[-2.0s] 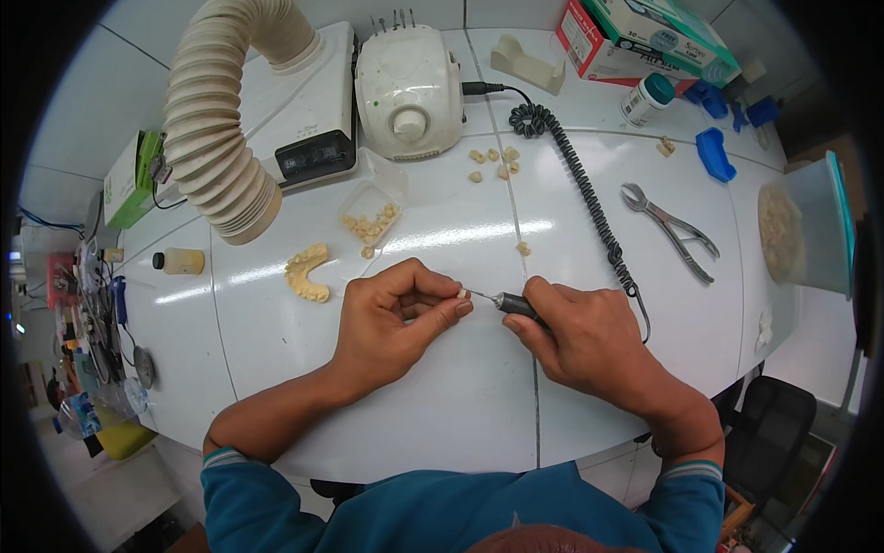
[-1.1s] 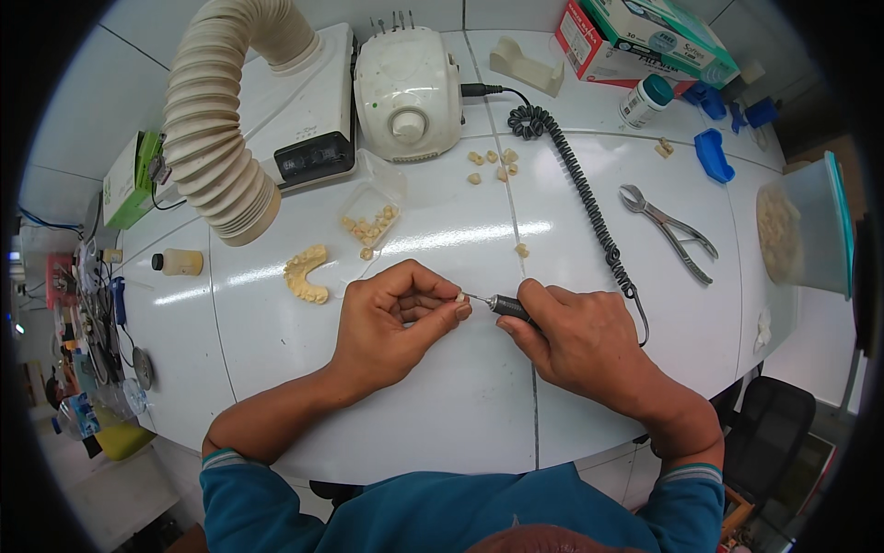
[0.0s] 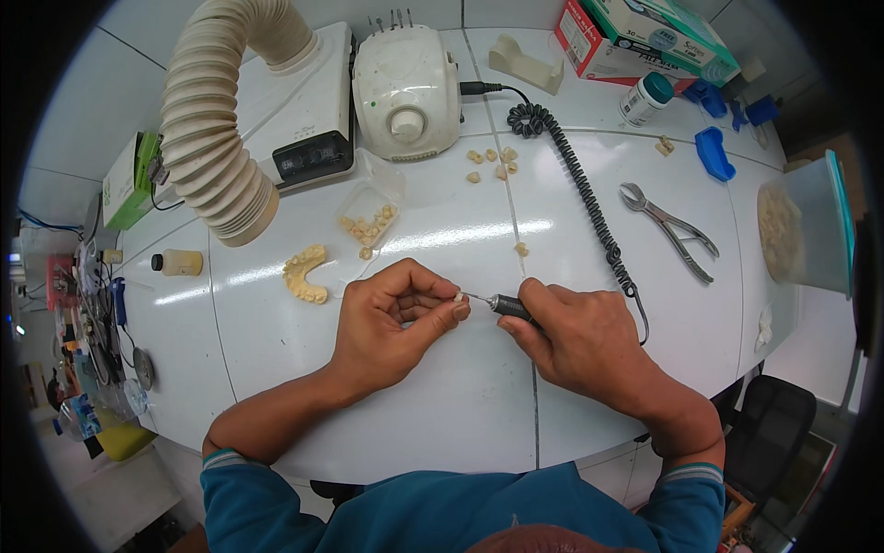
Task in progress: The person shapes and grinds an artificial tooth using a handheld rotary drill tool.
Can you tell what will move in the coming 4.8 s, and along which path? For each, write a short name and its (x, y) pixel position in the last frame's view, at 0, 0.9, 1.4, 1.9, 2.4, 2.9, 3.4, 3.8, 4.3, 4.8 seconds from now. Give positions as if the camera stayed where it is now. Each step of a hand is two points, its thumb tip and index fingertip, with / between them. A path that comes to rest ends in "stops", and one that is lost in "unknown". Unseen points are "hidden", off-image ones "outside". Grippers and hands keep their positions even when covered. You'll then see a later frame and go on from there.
black rotary drill handpiece: (514, 308) (514, 309) (519, 311) (519, 314) (520, 313) (519, 314) (519, 313) (518, 314) (519, 314) (530, 297)
small ivory artificial tooth: hidden hidden (463, 300) (462, 303) (463, 303) (463, 303) (463, 303) (463, 304) (463, 302) (449, 287)
right hand: (503, 324)/(536, 313) (502, 326)/(535, 315) (511, 327)/(542, 315) (514, 330)/(543, 316) (512, 330)/(542, 316) (511, 330)/(543, 319) (510, 330)/(543, 320) (513, 331)/(545, 320) (511, 330)/(542, 318) (518, 312)/(546, 299)

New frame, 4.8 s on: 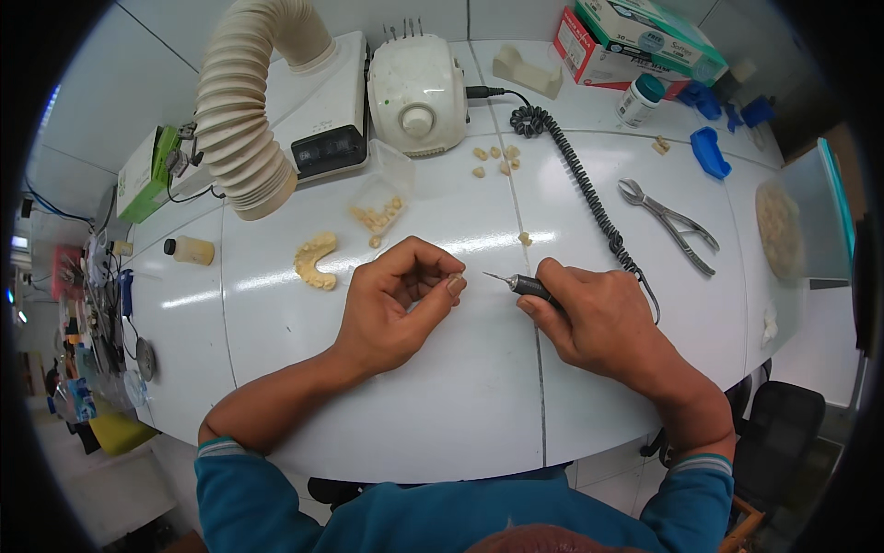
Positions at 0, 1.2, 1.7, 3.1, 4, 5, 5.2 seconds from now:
small ivory artificial tooth: (456, 276) (475, 275) (476, 280) (474, 279) hidden (475, 281) (475, 282)
left hand: (458, 288)/(454, 273) (469, 280)/(469, 277) (466, 283)/(468, 285) (464, 283)/(464, 286) unknown

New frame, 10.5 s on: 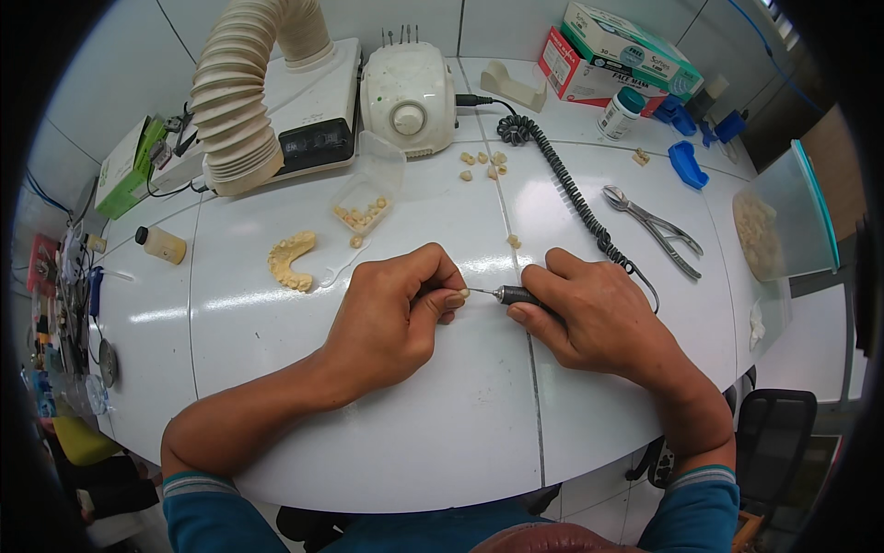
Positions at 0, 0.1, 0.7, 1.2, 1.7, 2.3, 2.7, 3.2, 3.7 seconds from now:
right hand: (515, 312)/(543, 301) (513, 313)/(538, 300) (518, 306)/(536, 293) (517, 308)/(535, 296) (508, 313)/(535, 304) (502, 319)/(528, 304) stops

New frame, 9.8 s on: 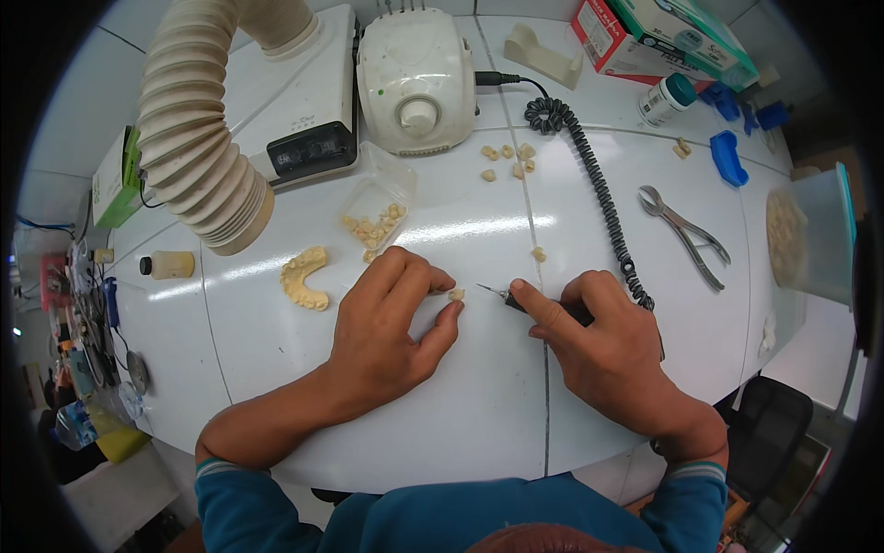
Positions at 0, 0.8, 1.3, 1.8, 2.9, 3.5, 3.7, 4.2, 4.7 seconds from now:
black rotary drill handpiece: (559, 310) (545, 322) (545, 321) (544, 321) (542, 322) (544, 321) (547, 322) (541, 317) (531, 320)
right hand: (559, 332)/(521, 284) (557, 345)/(502, 294) unknown

